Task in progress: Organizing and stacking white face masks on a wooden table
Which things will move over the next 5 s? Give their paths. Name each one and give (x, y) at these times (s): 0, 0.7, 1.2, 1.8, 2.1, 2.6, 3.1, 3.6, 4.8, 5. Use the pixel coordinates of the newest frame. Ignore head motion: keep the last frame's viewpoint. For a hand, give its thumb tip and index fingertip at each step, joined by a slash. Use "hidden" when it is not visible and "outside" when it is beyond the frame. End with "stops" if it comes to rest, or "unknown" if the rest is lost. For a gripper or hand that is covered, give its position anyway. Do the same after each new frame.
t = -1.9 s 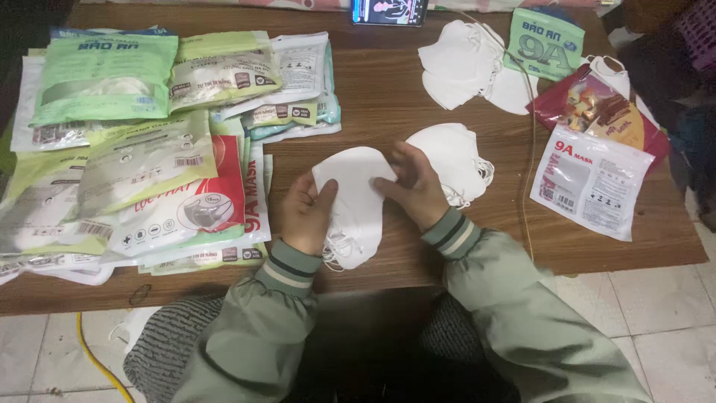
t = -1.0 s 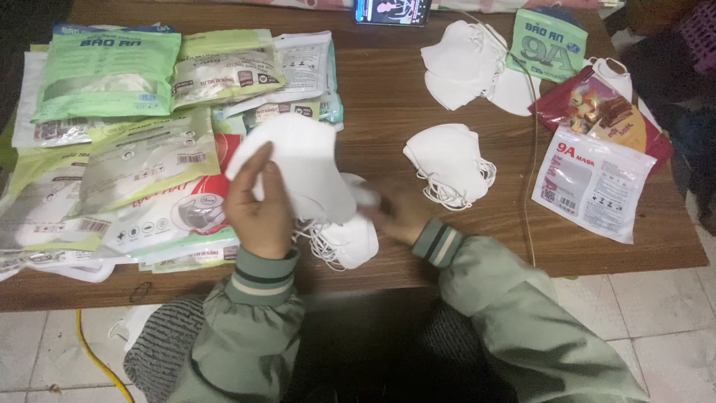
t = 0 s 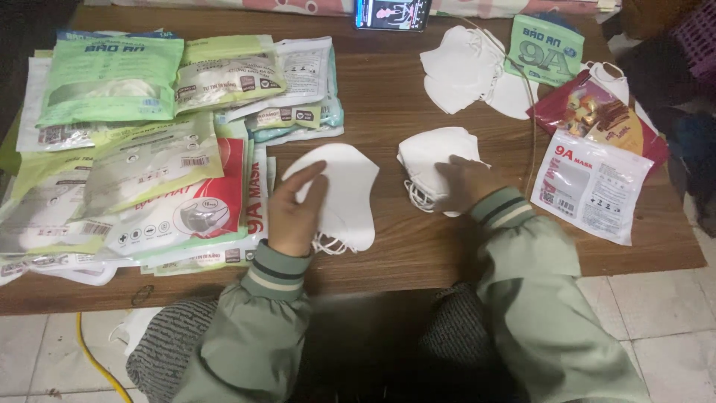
stack of white face masks: (336, 193) (350, 205) (354, 207) (357, 213) (359, 211) (361, 212) (360, 212) (350, 210) (358, 211) (358, 212)
white folded face mask: hidden (430, 157) (442, 160) (368, 210) hidden hidden hidden hidden hidden hidden
white folded face mask: hidden hidden hidden (457, 154) (457, 154) (457, 154) (452, 154) (412, 182) (375, 211) (374, 212)
left hand: (323, 180)/(322, 164) (342, 185)/(343, 176) (346, 187)/(347, 177) (346, 184)/(349, 185) (340, 185)/(344, 186) (343, 184)/(348, 186) (340, 185)/(344, 187) (333, 183)/(339, 185) (339, 183)/(349, 187) (347, 184)/(354, 185)
right hand: (434, 202)/(435, 165) (425, 168)/(451, 122) (463, 135)/(465, 127) (383, 183)/(383, 180) (419, 155)/(429, 142) (434, 170)/(456, 123) (443, 160)/(455, 124) (391, 179)/(398, 157) (373, 188)/(378, 185) (371, 190)/(376, 187)

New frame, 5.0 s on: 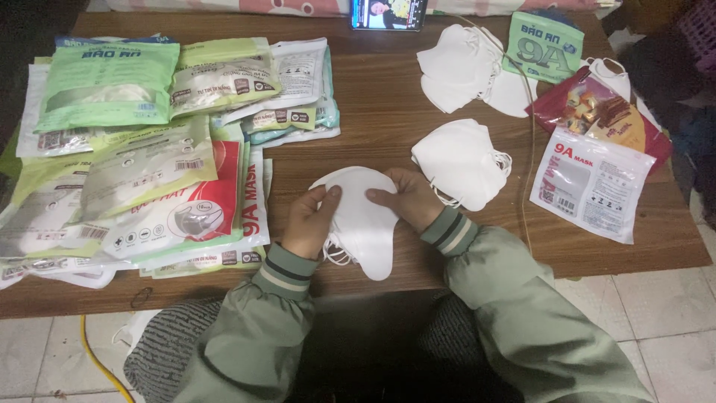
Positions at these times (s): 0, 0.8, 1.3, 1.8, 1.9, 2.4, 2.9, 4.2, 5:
white folded face mask: (458, 162) (458, 162) (445, 157) (367, 208) (363, 209) (357, 214) hidden hidden hidden
white folded face mask: hidden hidden hidden (455, 157) (455, 157) (455, 157) (455, 157) (448, 154) (403, 182)
left hand: (341, 188)/(349, 189) (334, 188)/(342, 187) (334, 189)/(340, 188) (325, 184)/(333, 184) (325, 184)/(336, 187) (330, 188)/(337, 189) (334, 188)/(340, 187) (334, 189)/(341, 187) (322, 185)/(328, 183)
right hand: (366, 193)/(371, 190) (440, 170)/(465, 124) (455, 142)/(457, 132) (390, 177)/(390, 170) (385, 182)/(384, 176) (381, 183)/(381, 178) (446, 165)/(479, 113) (473, 148)/(471, 137) (420, 164)/(420, 158)

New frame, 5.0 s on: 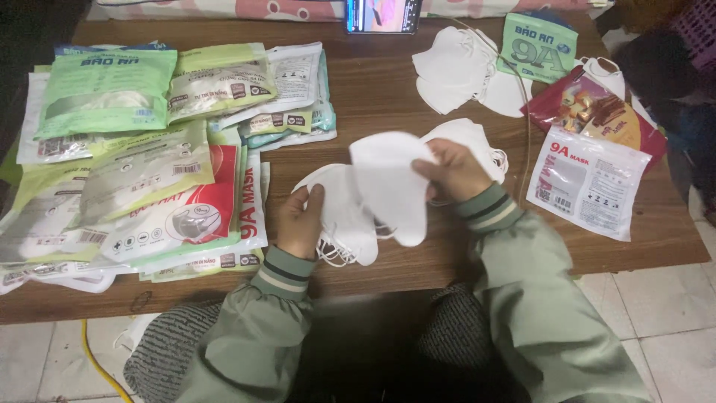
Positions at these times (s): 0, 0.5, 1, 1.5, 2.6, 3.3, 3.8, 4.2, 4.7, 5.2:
stack of white face masks: (339, 212) (347, 211) (349, 212) (349, 213) (352, 216) (348, 220) (346, 222) (352, 219) stops
white folded face mask: (394, 182) (358, 209) (353, 213) hidden hidden hidden hidden hidden hidden hidden
white folded face mask: (461, 148) (461, 148) (461, 148) (461, 148) (461, 148) (437, 158) (383, 184) (344, 211) (345, 217) (341, 219)
left hand: (318, 187)/(325, 185) (320, 185)/(330, 187) (325, 187)/(334, 188) (330, 189)/(337, 189) (330, 191)/(337, 192) (330, 192)/(335, 192) (331, 192)/(341, 191) (329, 183)/(341, 184) (338, 189)/(347, 191) (345, 198)/(327, 163)
right hand: (415, 165)/(415, 158) (380, 187)/(381, 187) (375, 193)/(376, 188) (446, 162)/(472, 116) (447, 167)/(461, 130) (455, 153)/(456, 143) (412, 164)/(410, 162) (381, 187)/(386, 189) (376, 194)/(378, 194) (366, 196)/(364, 180)

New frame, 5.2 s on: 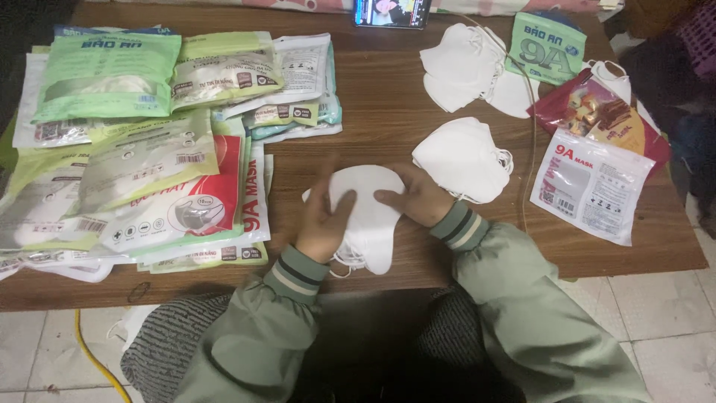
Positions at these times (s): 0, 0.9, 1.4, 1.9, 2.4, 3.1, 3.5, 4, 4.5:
stack of white face masks: (360, 216) (358, 212) (358, 213) (359, 214) (360, 213) (359, 213) (352, 210) (356, 211) (333, 189)
white folded face mask: (460, 158) (460, 158) (460, 158) (460, 158) (460, 158) (450, 150) (442, 164) (370, 206) hidden
left hand: (352, 193)/(334, 157) (341, 192)/(348, 179) (344, 192)/(351, 180) (346, 193)/(353, 182) (345, 194)/(353, 182) (346, 193)/(353, 183) (345, 190)/(347, 180) (342, 182)/(345, 183) (315, 184)/(318, 185)
right hand: (373, 193)/(370, 176) (444, 167)/(466, 122) (445, 166)/(466, 120) (445, 168)/(466, 119) (447, 168)/(464, 124) (455, 161)/(462, 143) (435, 161)/(441, 145) (365, 199)/(367, 189) (349, 208)/(355, 201)

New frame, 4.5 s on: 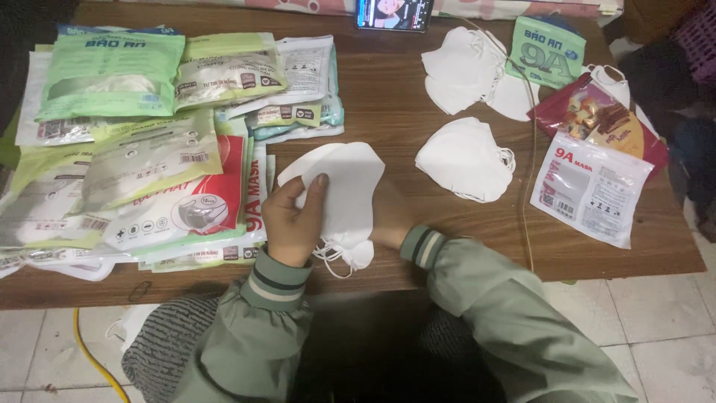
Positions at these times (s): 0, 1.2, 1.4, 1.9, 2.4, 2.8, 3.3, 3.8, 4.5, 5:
stack of white face masks: (335, 190) (341, 205) (341, 205) (337, 203) (354, 213) (362, 217) (345, 206) (345, 206) (355, 215) (362, 218)
small bunch of white masks: (356, 249) (408, 222) stops
white folded face mask: hidden (414, 203) (415, 203) (418, 189) (379, 217) (376, 222) hidden hidden hidden hidden
white folded face mask: hidden hidden hidden hidden hidden hidden (413, 206) (412, 203) (380, 218) (374, 222)
left hand: (317, 184)/(320, 186) (324, 186)/(333, 198) (324, 186)/(332, 198) (323, 186)/(328, 190) (349, 191)/(360, 198) (353, 195)/(362, 200) (334, 188)/(338, 193) (332, 190)/(339, 192) (347, 191)/(355, 194) (361, 194)/(364, 197)
right hand: (351, 209)/(357, 202) (426, 188)/(425, 166) (429, 172)/(423, 161) (438, 148)/(432, 141) (394, 175)/(390, 176) (387, 179)/(384, 180) (406, 193)/(410, 171) (416, 165)/(415, 158) (388, 179)/(389, 176) (383, 183)/(380, 180)

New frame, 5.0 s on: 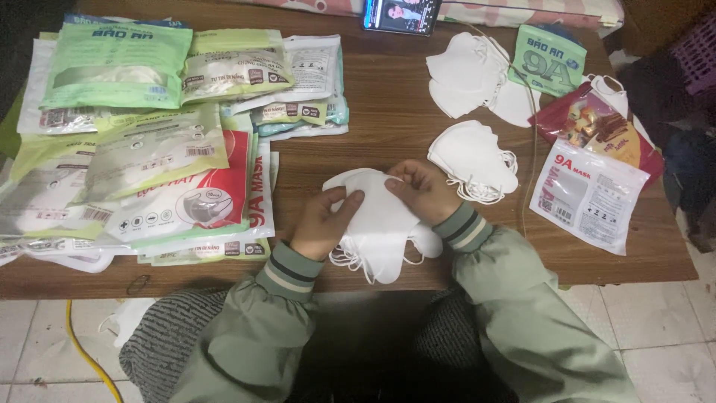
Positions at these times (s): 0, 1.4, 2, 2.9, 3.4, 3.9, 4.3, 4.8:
stack of white face masks: (365, 217) (354, 209) (349, 206) (357, 221) (365, 227) (347, 208) (345, 207) (340, 205)
white folded face mask: hidden (415, 212) (421, 191) (377, 226) (376, 231) hidden hidden hidden
white folded face mask: hidden hidden hidden hidden hidden (414, 214) (412, 212) (426, 193)
left hand: (365, 193)/(367, 197) (341, 191)/(345, 198) (336, 188)/(339, 194) (351, 191)/(353, 194) (365, 197)/(370, 201) (335, 189)/(339, 195) (330, 183)/(337, 188) (329, 186)/(334, 188)
right hand: (386, 183)/(384, 181) (400, 205)/(405, 172) (420, 169)/(425, 161) (387, 195)/(387, 198) (376, 202)/(377, 203) (406, 189)/(408, 178) (410, 199)/(413, 170) (435, 166)/(437, 156)

